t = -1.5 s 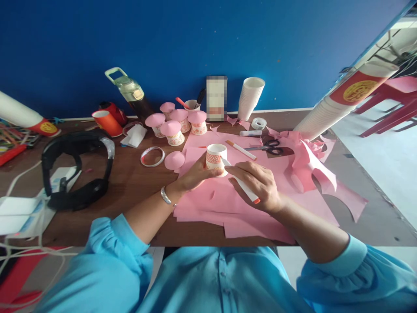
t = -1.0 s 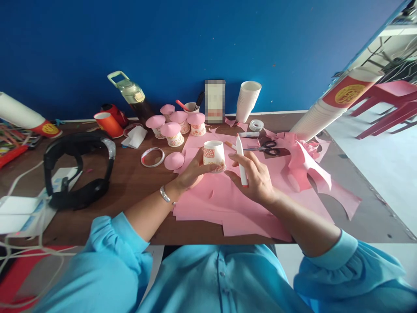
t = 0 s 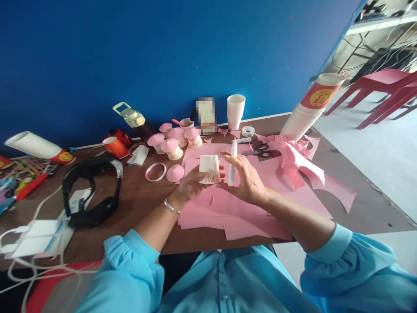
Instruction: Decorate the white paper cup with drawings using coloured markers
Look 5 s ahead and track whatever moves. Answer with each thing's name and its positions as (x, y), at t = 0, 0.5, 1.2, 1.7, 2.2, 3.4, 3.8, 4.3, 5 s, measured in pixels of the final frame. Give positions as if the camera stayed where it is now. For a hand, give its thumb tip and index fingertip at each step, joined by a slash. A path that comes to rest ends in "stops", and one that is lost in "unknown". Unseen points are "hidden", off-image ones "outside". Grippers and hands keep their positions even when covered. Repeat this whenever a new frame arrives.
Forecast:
white marker with orange-red end: (233, 162) (236, 186) (230, 176) (214, 186) (209, 192) (234, 192) (232, 191) stops
left hand: (206, 173)/(215, 166) (215, 174)/(209, 161) (214, 173)/(209, 158) (214, 179)/(217, 162) (210, 180)/(211, 161) (220, 179)/(216, 168) (220, 179)/(216, 169) stops
right hand: (216, 183)/(222, 157) (227, 184)/(219, 173) (226, 180)/(216, 177) (216, 193)/(209, 191) (212, 199)/(208, 197) (228, 186)/(220, 186) (226, 185)/(220, 185) (226, 184)/(219, 184) (225, 187)/(219, 188)

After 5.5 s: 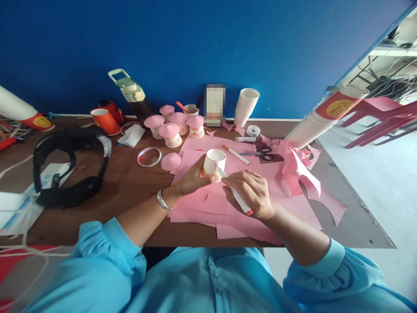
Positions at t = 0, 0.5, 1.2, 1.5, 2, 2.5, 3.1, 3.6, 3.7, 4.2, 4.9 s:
left hand: (222, 176)/(218, 162) (219, 178)/(219, 164) (211, 177)/(218, 167) (209, 177)/(215, 170) (209, 178)/(216, 169) (208, 175)/(218, 167) (217, 175)/(223, 164) (217, 178)/(217, 168) (217, 178)/(217, 167) (218, 176)/(221, 166) (215, 173)/(219, 165)

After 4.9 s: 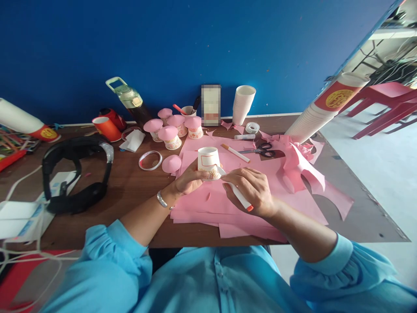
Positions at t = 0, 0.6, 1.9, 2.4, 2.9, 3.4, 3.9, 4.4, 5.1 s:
white marker with orange-red end: (235, 189) (235, 188) (237, 188) (234, 178) (229, 179) (237, 189) (238, 187) (237, 186) (229, 189)
left hand: (213, 173)/(218, 165) (212, 172)/(217, 166) (211, 174)/(218, 166) (209, 170)/(216, 161) (216, 176)/(221, 170) (216, 174)/(218, 169) (215, 175)/(217, 169) (217, 175)/(217, 170) (223, 177)/(217, 161)
right hand: (227, 182)/(222, 180) (229, 181)/(222, 180) (229, 182)/(223, 180) (224, 182)/(219, 175) (222, 180)/(213, 174) (228, 190)/(221, 178) (230, 181)/(226, 179) (229, 180)/(225, 179) (222, 183)/(218, 184)

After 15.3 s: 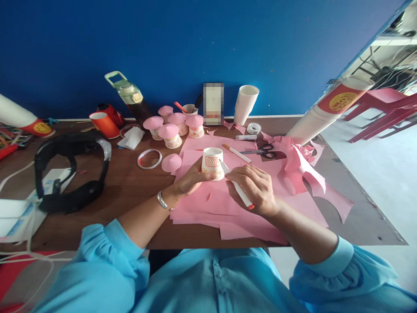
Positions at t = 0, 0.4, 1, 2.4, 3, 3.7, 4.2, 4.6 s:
white marker with orange-red end: (237, 185) (236, 185) (238, 187) (236, 189) (237, 186) (233, 195) (234, 193) (236, 189)
right hand: (231, 179)/(224, 177) (230, 178)/(225, 179) (232, 181)/(226, 182) (229, 183)/(224, 183) (233, 180)/(226, 180) (225, 187)/(221, 188) (226, 184)/(222, 186) (231, 182)/(225, 181)

